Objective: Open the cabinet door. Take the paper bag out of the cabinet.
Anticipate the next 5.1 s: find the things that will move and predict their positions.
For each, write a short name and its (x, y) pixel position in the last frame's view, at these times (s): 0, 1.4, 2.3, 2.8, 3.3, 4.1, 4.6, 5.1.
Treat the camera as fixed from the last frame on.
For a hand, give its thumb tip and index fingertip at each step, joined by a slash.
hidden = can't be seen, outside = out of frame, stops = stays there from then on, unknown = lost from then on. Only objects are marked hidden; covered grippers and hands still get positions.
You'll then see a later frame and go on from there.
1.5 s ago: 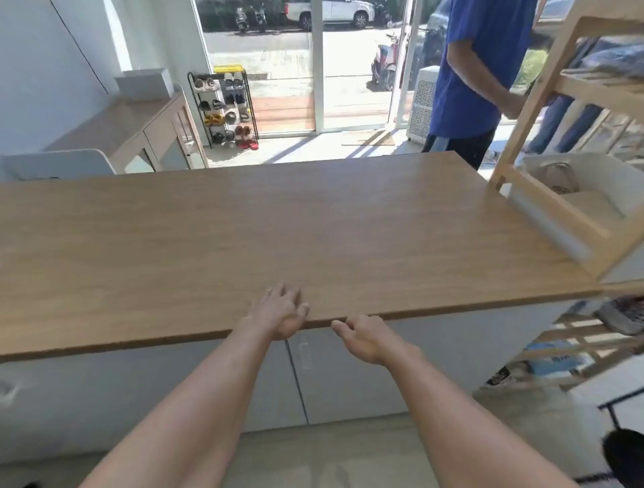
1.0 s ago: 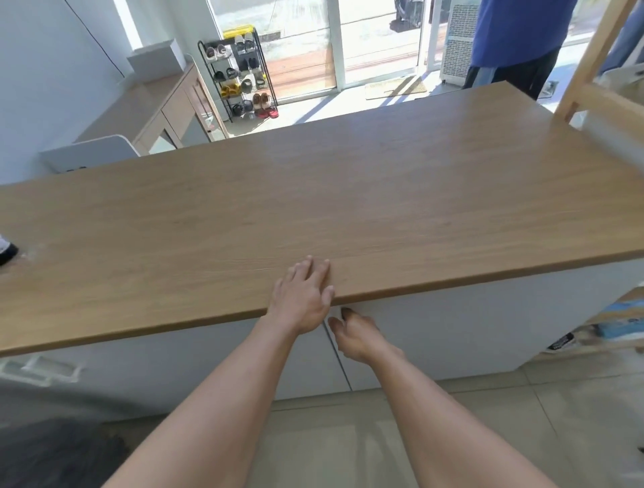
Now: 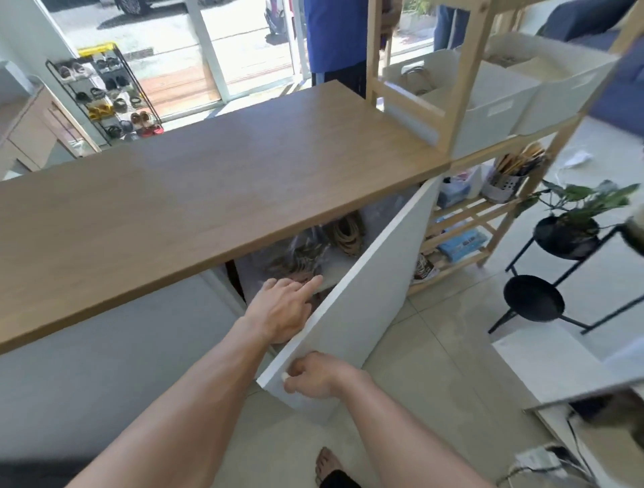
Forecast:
white cabinet door: (362, 302) (486, 337) (490, 337) (447, 281) stops
stack of small brown paper bags: (347, 229) (347, 229) (347, 229) (347, 229) (347, 229) (346, 232) (352, 238) (382, 245)
clear plastic wrapper of small bags: hidden (391, 208) (391, 208) (391, 208) (391, 208) (366, 211) (350, 223) (375, 219)
left hand: (309, 298)/(320, 270) (584, 335)/(602, 289) (542, 281)/(535, 246) (392, 230)/(374, 228) (344, 226)/(337, 235) (324, 224)/(325, 228) (338, 225)/(340, 236) (374, 230)/(368, 244)
right hand: (286, 381)/(291, 383) outside (627, 317)/(641, 286) (459, 239)/(469, 228) (410, 228)/(414, 229) (365, 211)/(374, 213) (364, 214)/(366, 215) (396, 235)/(395, 230)

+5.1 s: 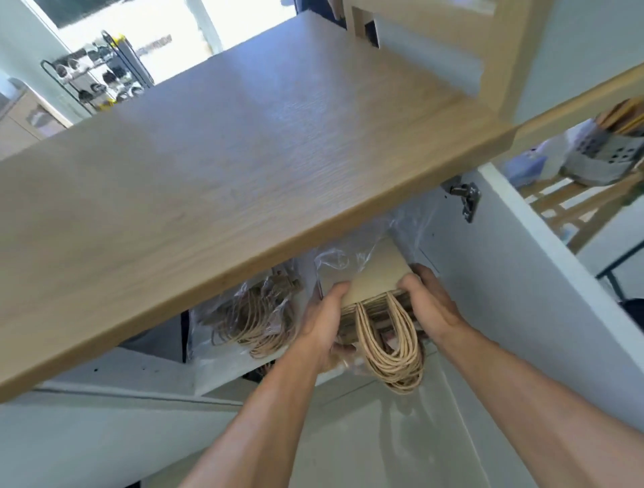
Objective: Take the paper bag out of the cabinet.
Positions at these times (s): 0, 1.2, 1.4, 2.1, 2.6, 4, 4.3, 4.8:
stack of small brown paper bags: (372, 297) hidden hidden (244, 75) (251, 82) (263, 93) stops
wrapped pack of large paper bags: (250, 310) (250, 310) (250, 310) (250, 310) (250, 310) (250, 310) (244, 307) (255, 324)
clear plastic wrapper of small bags: (357, 252) hidden outside (227, 24) (234, 35) (258, 49) stops

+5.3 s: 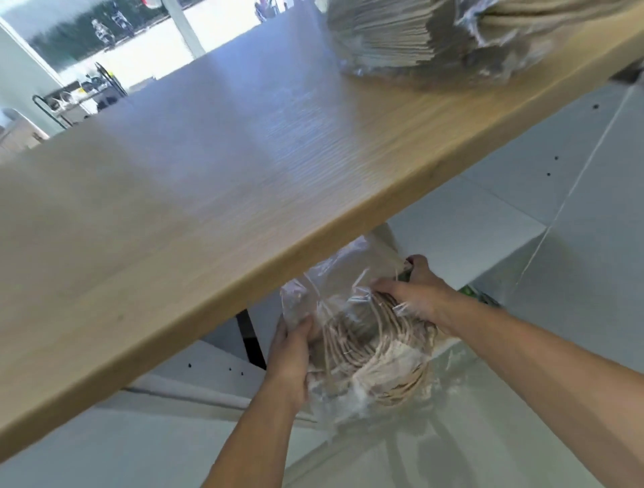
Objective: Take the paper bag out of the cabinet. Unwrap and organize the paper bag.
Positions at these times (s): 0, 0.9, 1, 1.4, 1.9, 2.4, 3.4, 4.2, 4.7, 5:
stack of small brown paper bags: (433, 28) (433, 28) (433, 28) (433, 28) (433, 28) (433, 28) (433, 28) (408, 27) stops
wrapped pack of large paper bags: (357, 327) (561, 463) outside hidden hidden hidden (30, 125) (43, 93) stops
clear plastic wrapper of small bags: (443, 50) (443, 50) (443, 50) (443, 50) (443, 50) (443, 50) (443, 50) outside outside outside
left hand: (310, 315)/(305, 309) (423, 480)/(395, 425) outside/(442, 481) unknown
right hand: (368, 278)/(406, 261) outside outside unknown

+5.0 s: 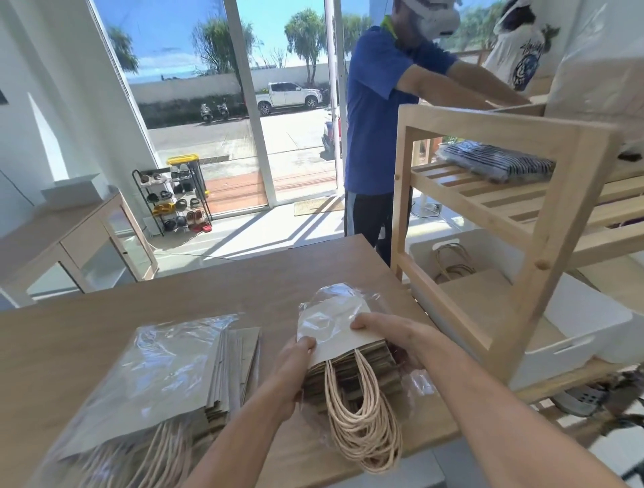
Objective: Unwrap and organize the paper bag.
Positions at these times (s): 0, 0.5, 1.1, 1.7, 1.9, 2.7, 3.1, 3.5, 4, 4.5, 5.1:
stack of small brown paper bags: (344, 352) (338, 356) (342, 354) (370, 350) (362, 344) (247, 315) (207, 341) (186, 356) (145, 350) (126, 360) (126, 366)
clear plastic wrapper of small bags: (336, 314) (327, 314) (312, 303) (289, 315) (289, 328) (292, 317) stops
left hand: (313, 341)/(321, 343) (303, 332)/(311, 345) (281, 329)/(293, 334) (282, 314)/(276, 295) (312, 353)/(288, 318) (160, 306)/(184, 306) (162, 333)/(178, 333) (147, 341)/(154, 334) (108, 313)/(126, 314) (117, 339)/(109, 291) (121, 323)/(137, 291)
right hand: (347, 326)/(357, 344) (343, 334)/(342, 345) (346, 334)/(347, 319) (384, 339)/(367, 309) (373, 331)/(360, 306) (244, 297)/(246, 280) (191, 327)/(206, 301) (136, 324)/(195, 285) (140, 307)/(144, 320) (125, 322)/(135, 312) (144, 313)/(142, 289)

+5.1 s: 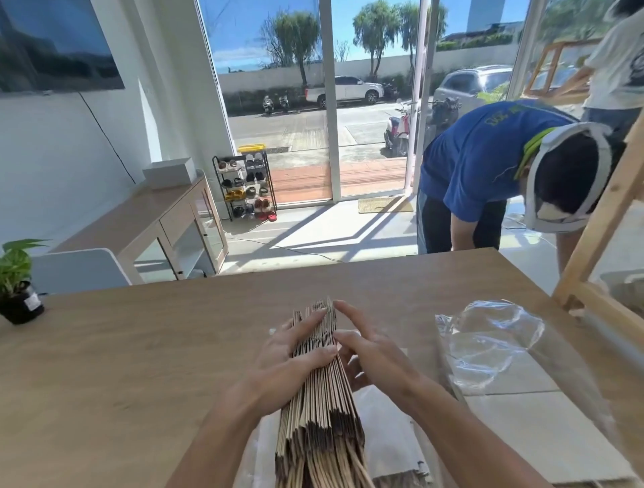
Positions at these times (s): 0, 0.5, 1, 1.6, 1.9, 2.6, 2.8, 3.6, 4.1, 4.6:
stack of small brown paper bags: (318, 392) (319, 397) (319, 401) (312, 403) (312, 403) (308, 410) (310, 409) (308, 407) stops
left hand: (338, 347)/(330, 303) (327, 353)/(321, 307) (326, 350)/(321, 308) (320, 360)/(316, 312) (320, 360)/(313, 312) (314, 360)/(307, 315) (315, 360)/(309, 313) (309, 359)/(304, 314) (305, 360)/(302, 314) (295, 367)/(302, 316)
right hand: (335, 330)/(326, 299) (341, 319)/(340, 323) (326, 322)/(333, 331) (318, 321)/(332, 332) (323, 327)/(325, 325) (307, 331)/(327, 332) (315, 333)/(329, 330) (311, 327)/(317, 341) (323, 330)/(317, 324) (299, 339)/(309, 338)

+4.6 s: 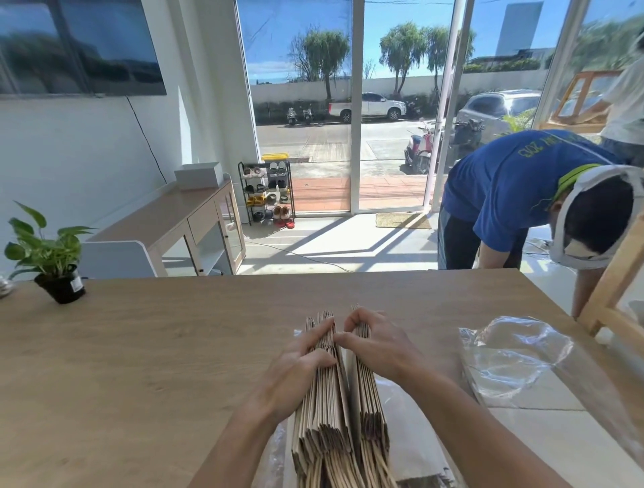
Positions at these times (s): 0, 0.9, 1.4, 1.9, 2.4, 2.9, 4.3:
left hand: (334, 356)/(338, 312) (333, 353)/(335, 311) (336, 354)/(337, 313) (337, 354)/(337, 314) (341, 354)/(334, 310) (347, 364)/(337, 311) (324, 364)/(333, 316)
right hand: (334, 333)/(344, 333) (331, 336)/(345, 336) (336, 334)/(341, 338) (351, 330)/(335, 331) (341, 333)/(341, 331) (332, 337)/(341, 337) (334, 340)/(337, 340)

